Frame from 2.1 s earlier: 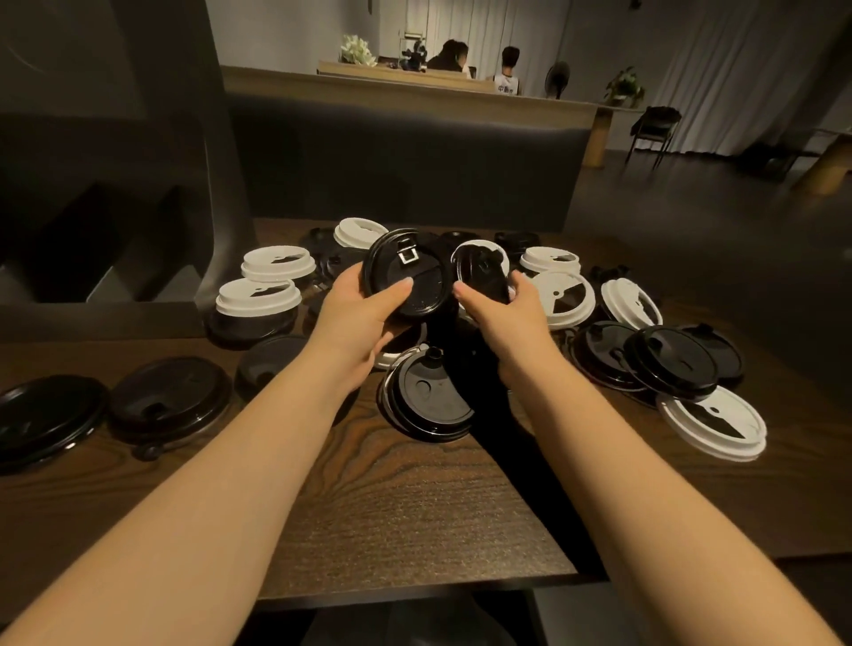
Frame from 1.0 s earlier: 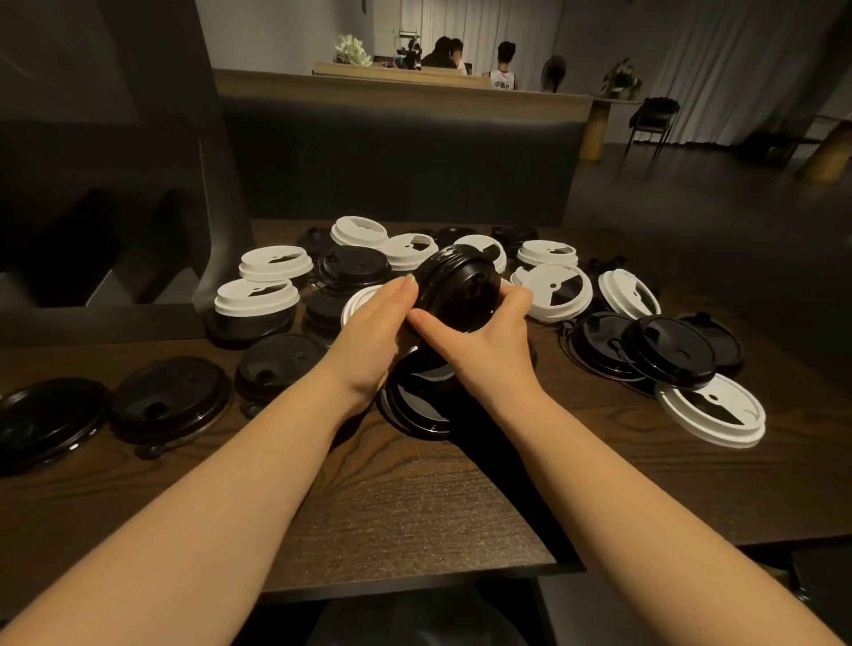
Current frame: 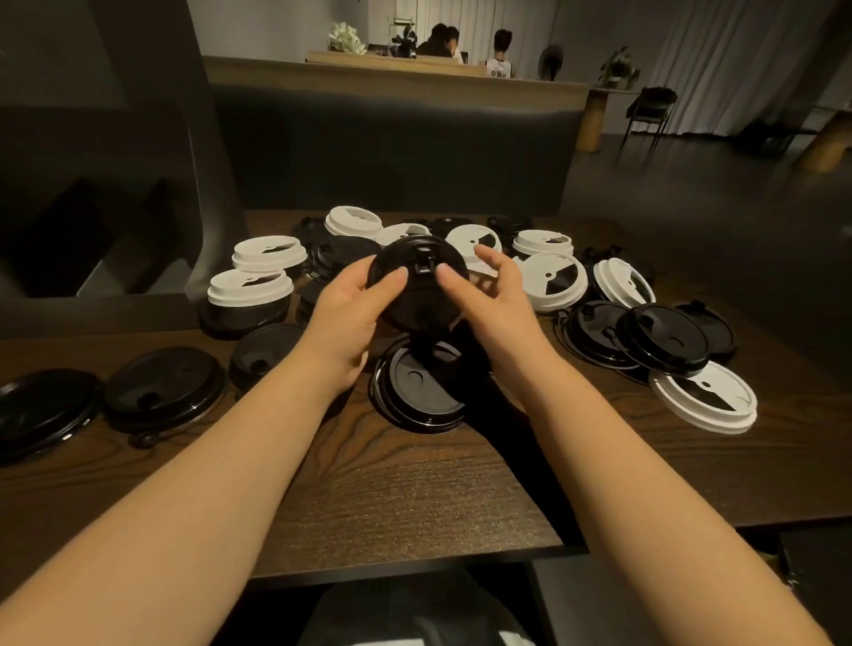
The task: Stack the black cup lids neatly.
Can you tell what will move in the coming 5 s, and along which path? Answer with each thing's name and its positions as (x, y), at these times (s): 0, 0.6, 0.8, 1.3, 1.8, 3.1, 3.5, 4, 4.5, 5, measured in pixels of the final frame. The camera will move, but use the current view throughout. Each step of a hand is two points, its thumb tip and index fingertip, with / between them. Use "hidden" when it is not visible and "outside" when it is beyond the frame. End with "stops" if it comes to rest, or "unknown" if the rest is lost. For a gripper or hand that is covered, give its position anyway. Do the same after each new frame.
black cup lid with flip tab: (418, 282) (428, 276) (427, 281) (431, 277) (437, 291) (418, 299) (414, 296) (411, 302) (268, 297) (121, 311)
glossy black cup lid: (418, 282) (428, 276) (427, 281) (431, 277) (437, 288) (418, 296) (414, 293) (411, 299) (267, 290) (120, 303)
left hand: (403, 274)/(415, 256) (407, 286)/(411, 243) (422, 296)/(414, 257) (419, 299)/(411, 236) (423, 285)/(429, 280) (404, 286)/(408, 271) (393, 280)/(401, 269) (397, 269)/(402, 251) (215, 255)/(214, 268) outside
right hand: (433, 274)/(462, 253) (440, 283)/(448, 245) (442, 290)/(445, 257) (447, 288)/(448, 253) (451, 286)/(441, 273) (440, 291)/(439, 262) (439, 296)/(427, 286) (437, 289)/(428, 257) (284, 280)/(262, 271) (135, 292)/(111, 273)

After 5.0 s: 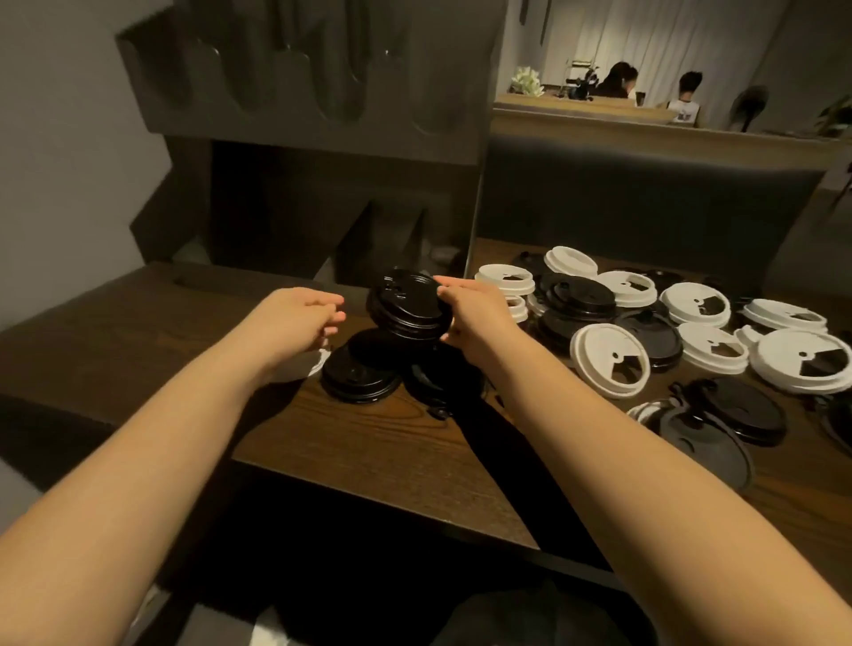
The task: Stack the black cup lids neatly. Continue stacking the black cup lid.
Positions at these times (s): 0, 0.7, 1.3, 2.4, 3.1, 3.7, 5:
black cup lid with flip tab: (409, 309) (358, 366) (354, 357) stops
glossy black cup lid: (409, 302) (359, 362) (354, 353) stops
black cup lid with stopper: (703, 446) (703, 446) (703, 446) (703, 446) (703, 446) (693, 436) (699, 344)
left hand: (331, 308)/(341, 302) (349, 352)/(351, 328) (358, 362)/(360, 327) (487, 308)/(488, 281) (735, 414)/(695, 368) (694, 423)/(683, 389) (666, 337)/(669, 345)
right hand: (436, 299)/(421, 281) (348, 320)/(333, 318) (367, 334)/(363, 337) (529, 325)/(508, 308) (810, 350)/(751, 349) (691, 414)/(680, 396) (732, 383)/(728, 360)

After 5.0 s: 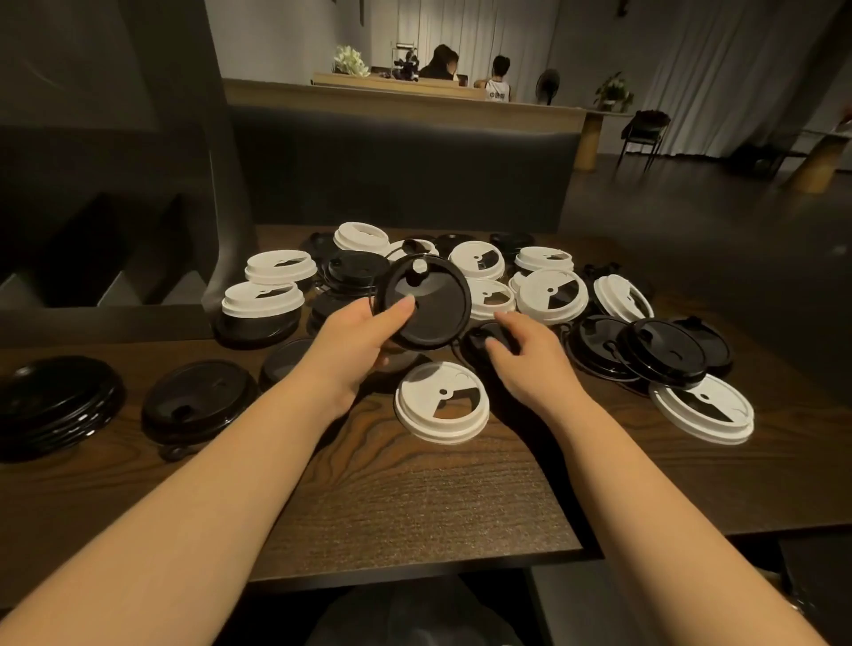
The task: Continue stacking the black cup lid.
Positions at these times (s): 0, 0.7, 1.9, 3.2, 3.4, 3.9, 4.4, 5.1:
black cup lid with stopper: (423, 301) (412, 297) (461, 322) (455, 348) (457, 349) (448, 332) (426, 328) (414, 319)
black cup lid with stopper: (487, 345) (505, 344) (483, 322) (475, 350) (476, 350) (448, 332) (425, 328) (414, 318)
round black cup lid: (660, 352) (660, 352) (660, 352) (660, 352) (660, 352) (660, 352) (660, 352) (577, 327)
round black cup lid: (598, 345) (598, 345) (598, 345) (598, 345) (598, 345) (598, 345) (598, 345) (526, 335)
left hand: (410, 299)/(418, 306) (392, 281)/(404, 295) (442, 338)/(436, 374) (437, 315)/(461, 348) (442, 308)/(457, 363) (441, 330)/(438, 305) (422, 326)/(418, 310) (407, 300)/(408, 309)
right hand: (489, 330)/(490, 309) (485, 351)/(504, 302) (471, 333)/(495, 281) (472, 332)/(499, 264) (464, 333)/(485, 288) (469, 330)/(459, 320) (527, 337)/(558, 328) (538, 320)/(603, 302)

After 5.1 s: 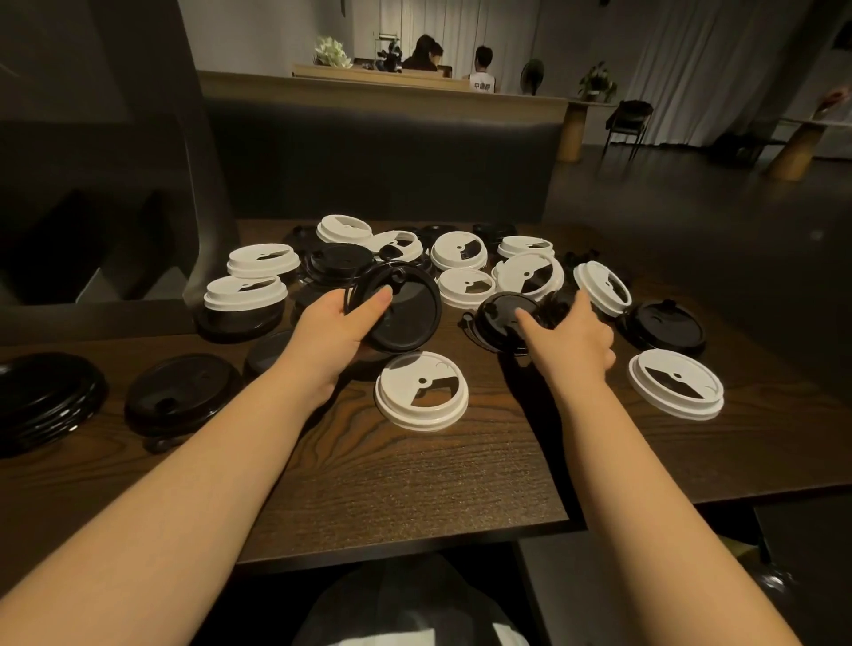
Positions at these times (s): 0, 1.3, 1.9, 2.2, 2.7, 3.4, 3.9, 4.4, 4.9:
black cup lid with stopper: (395, 306) (426, 305) (438, 331) (442, 326) (434, 333) (430, 359) (419, 333) (352, 307) (171, 361)
black cup lid with stopper: (395, 306) (433, 310) (444, 331) (449, 329) (434, 333) (430, 352) (419, 326) (352, 298) (172, 350)
round black cup lid: (555, 312) (454, 318) (458, 329) (459, 330) (436, 336) (432, 341) (419, 318) (350, 286) (158, 335)
round black cup lid: (506, 321) hidden hidden hidden hidden hidden hidden (469, 327) (469, 327)
left hand: (388, 289)/(390, 298) (427, 303)/(449, 295) (426, 307)/(454, 300) (468, 330)/(465, 309) (427, 319)/(427, 285) (414, 315)/(419, 297) (398, 294)/(408, 294) (332, 247)/(338, 263) (139, 285)/(143, 322)
right hand: (519, 306)/(581, 287) (446, 315)/(473, 291) (451, 314)/(452, 294) (449, 313)/(463, 297) (448, 325)/(450, 311) (466, 305)/(451, 288) (456, 321)/(449, 288) (427, 264)/(388, 281) (236, 302)/(202, 333)

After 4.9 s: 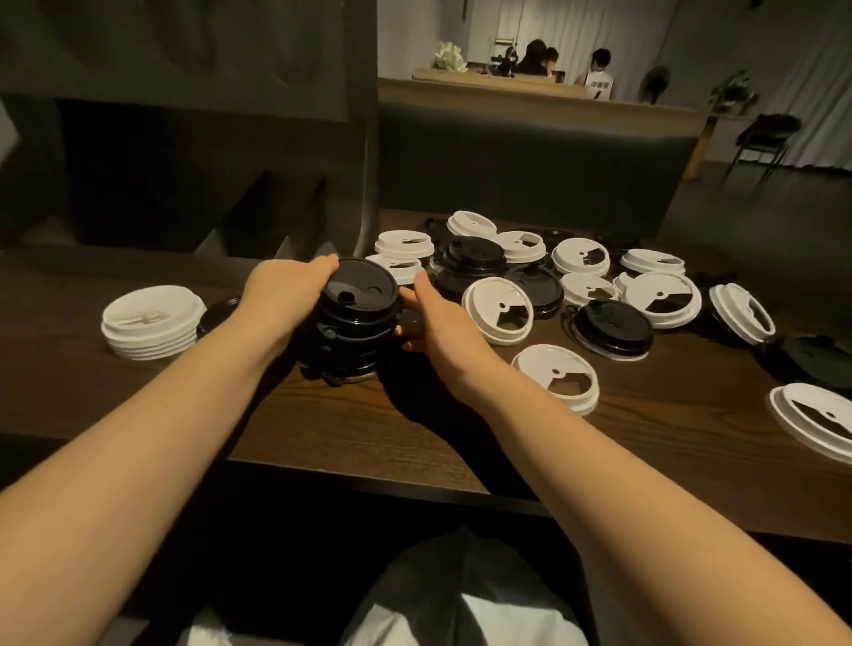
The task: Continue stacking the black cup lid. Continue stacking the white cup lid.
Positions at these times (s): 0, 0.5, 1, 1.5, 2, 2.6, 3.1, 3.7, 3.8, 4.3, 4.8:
black cup lid with stopper: (357, 314) (361, 337) (371, 348) (369, 345) (369, 345) (369, 345) (369, 345) (369, 345) (369, 345) hidden hidden
black cup lid with stopper: (358, 305) (361, 329) (371, 342) (369, 339) (369, 339) (369, 339) (369, 339) (369, 339) (369, 339) hidden hidden
round black cup lid: (359, 290) (362, 317) (371, 331) stops
white cup lid: (556, 378) (556, 378) (556, 378) (556, 378) (556, 378) (556, 378) (556, 378) (556, 378) (556, 378) (561, 345) (550, 325)
white cup lid: (497, 310) (497, 310) (497, 310) (497, 310) (497, 310) (497, 310) (497, 310) (497, 310) (497, 310) (497, 310) (521, 313)
left hand: (335, 251)/(326, 281) (335, 288)/(325, 307) (334, 306)/(346, 297) (363, 288)/(375, 300) (349, 277)/(379, 291) (547, 292)/(547, 300) (551, 286)/(544, 288) (568, 306)/(549, 302) (603, 366)/(574, 322) (591, 368)/(566, 304) (529, 249)/(524, 277)
right hand: (410, 273)/(373, 296) (395, 314)/(396, 295) (413, 316)/(392, 345) (420, 305)/(394, 319) (417, 303)/(385, 314) (593, 297)/(532, 329) (608, 280)/(569, 304) (615, 285)/(603, 297) (611, 287)/(602, 295) (605, 283)/(585, 286) (564, 307)/(557, 285)

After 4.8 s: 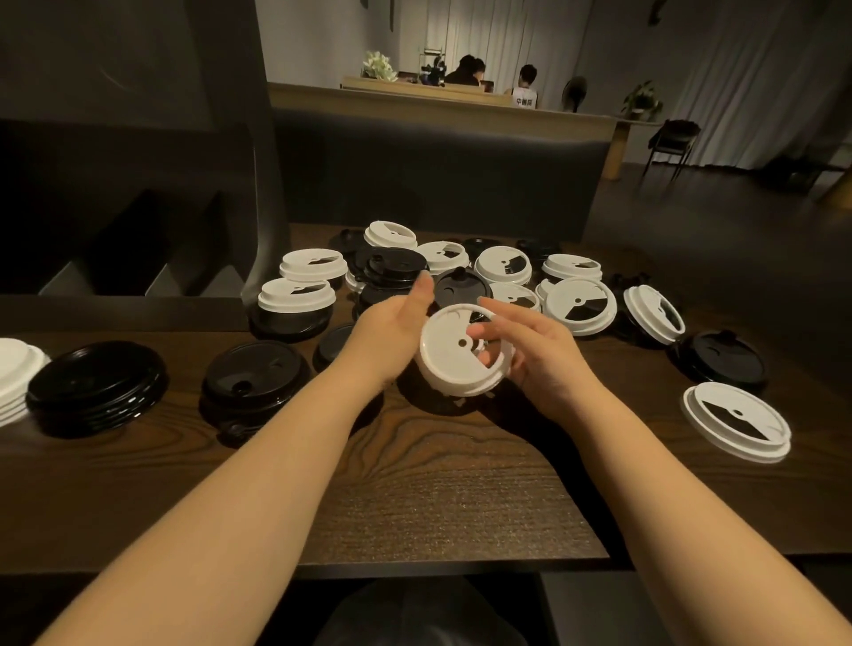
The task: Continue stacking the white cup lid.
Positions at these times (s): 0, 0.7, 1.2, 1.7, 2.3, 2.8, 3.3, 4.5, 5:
white cup lid: (465, 349) (408, 290) (435, 318) (442, 344) (454, 345) (464, 354) (469, 353) (463, 327) (459, 319)
white cup lid: (455, 341) (461, 343) (448, 319) (441, 343) (454, 345) (464, 354) (468, 353) (462, 327) (458, 319)
white cup lid: (735, 422) (735, 422) (735, 422) (735, 422) (735, 422) (735, 422) (735, 422) (586, 375) (595, 347)
left hand: (434, 268)/(438, 296) (394, 272)/(393, 287) (391, 258)/(445, 302) (448, 314)/(448, 336) (453, 283)/(454, 324) (475, 339)/(471, 349) (476, 339)/(476, 341) (453, 309)/(462, 314) (434, 300)/(457, 301)
right hand: (476, 328)/(470, 303) (461, 343)/(464, 339) (486, 325)/(452, 313) (480, 332)/(445, 339) (486, 319)/(480, 303) (482, 322)/(477, 299) (490, 315)/(484, 303) (568, 361)/(588, 328) (566, 337)/(615, 287)

